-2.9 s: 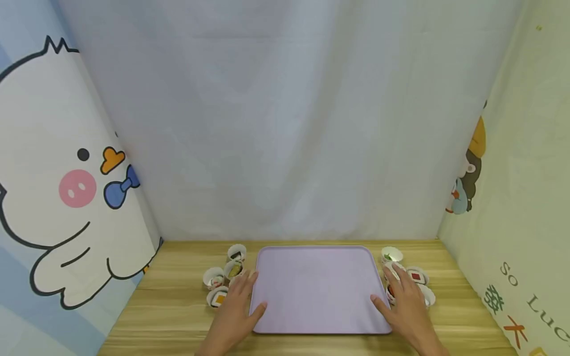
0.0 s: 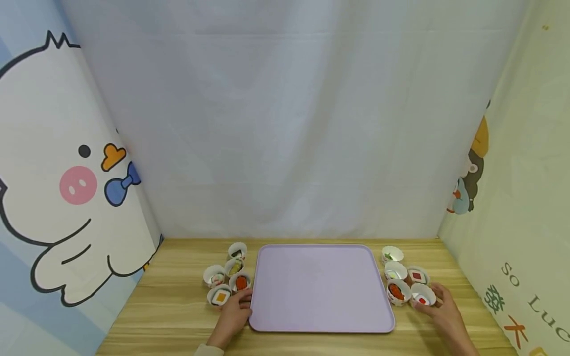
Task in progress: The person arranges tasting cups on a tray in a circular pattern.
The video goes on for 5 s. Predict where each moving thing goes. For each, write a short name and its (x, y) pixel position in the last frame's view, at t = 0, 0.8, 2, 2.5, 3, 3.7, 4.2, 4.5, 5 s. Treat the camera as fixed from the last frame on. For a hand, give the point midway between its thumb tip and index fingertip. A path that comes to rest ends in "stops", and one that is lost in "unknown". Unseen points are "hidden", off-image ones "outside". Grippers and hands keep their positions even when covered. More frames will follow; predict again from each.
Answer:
white tasting cup with small red piece: (422, 296) (422, 296) (418, 281) (394, 263) (367, 253) (340, 250) (325, 248) (319, 250) (316, 250)
right hand: (411, 284) (408, 288) (404, 272) (381, 256) (356, 247) (331, 245) (319, 243) (313, 245) (309, 246)

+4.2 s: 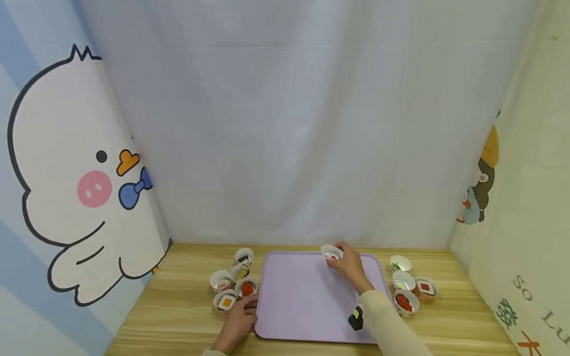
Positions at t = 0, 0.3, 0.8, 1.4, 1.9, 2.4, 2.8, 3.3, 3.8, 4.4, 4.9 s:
right hand: (325, 250) (319, 252) (315, 252) (320, 252) (333, 250) (350, 250) (370, 255) (398, 259) (420, 266) (425, 276) (417, 279)

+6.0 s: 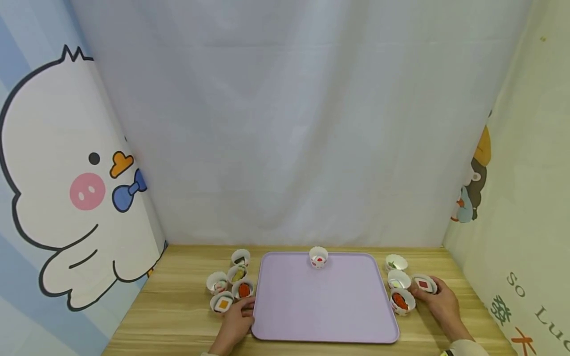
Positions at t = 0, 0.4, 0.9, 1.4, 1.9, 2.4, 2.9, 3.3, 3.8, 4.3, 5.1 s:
tasting cup with red-centered sushi roll: (424, 286) (432, 285) (432, 275) (419, 264) (395, 260) (373, 258) (354, 261) (345, 264) (339, 265) stops
right hand: (408, 277) (416, 277) (416, 266) (402, 256) (382, 252) (362, 251) (344, 254) (336, 257) (332, 258) (328, 259) (338, 254)

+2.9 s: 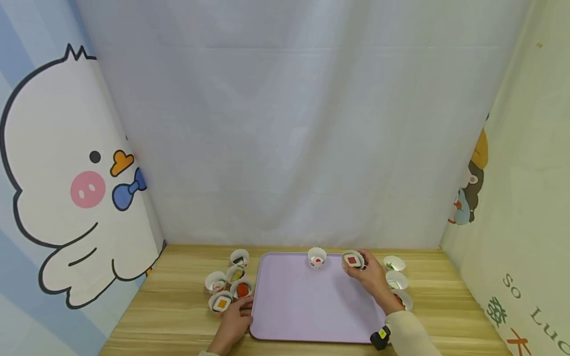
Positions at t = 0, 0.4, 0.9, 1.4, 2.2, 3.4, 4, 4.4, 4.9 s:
tasting cup with red-centered sushi roll: (353, 261) (343, 265) (338, 265) stops
right hand: (342, 255) (334, 258) (330, 258) (326, 260) (336, 255) (362, 253) (383, 261) (396, 270) (402, 285)

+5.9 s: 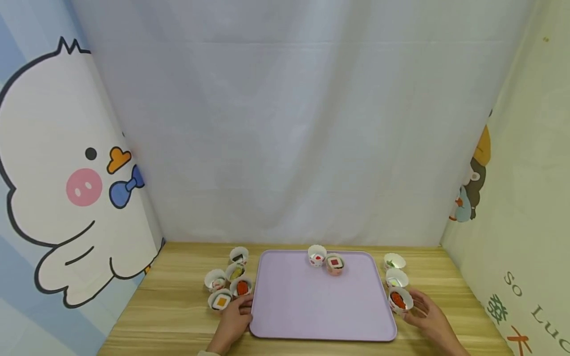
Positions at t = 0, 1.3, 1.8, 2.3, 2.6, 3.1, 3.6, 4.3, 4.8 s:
tasting cup with red roe sushi: (400, 301) (403, 306) (407, 307) (423, 302) (426, 294) (412, 280) (386, 270) (361, 269) (354, 273)
right hand: (394, 295) (387, 298) (391, 297) (406, 292) (408, 283) (394, 272) (371, 261) (351, 263) (345, 266)

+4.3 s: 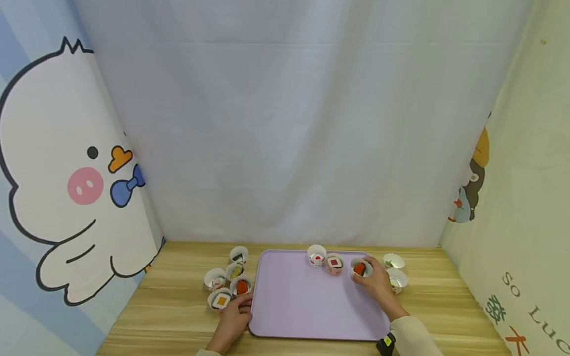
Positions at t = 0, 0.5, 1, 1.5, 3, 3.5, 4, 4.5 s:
tasting cup with red roe sushi: (361, 269) (353, 273) (351, 274) stops
right hand: (350, 263) (345, 266) (343, 268) (342, 269) (354, 245) (371, 243) (387, 248) (395, 257)

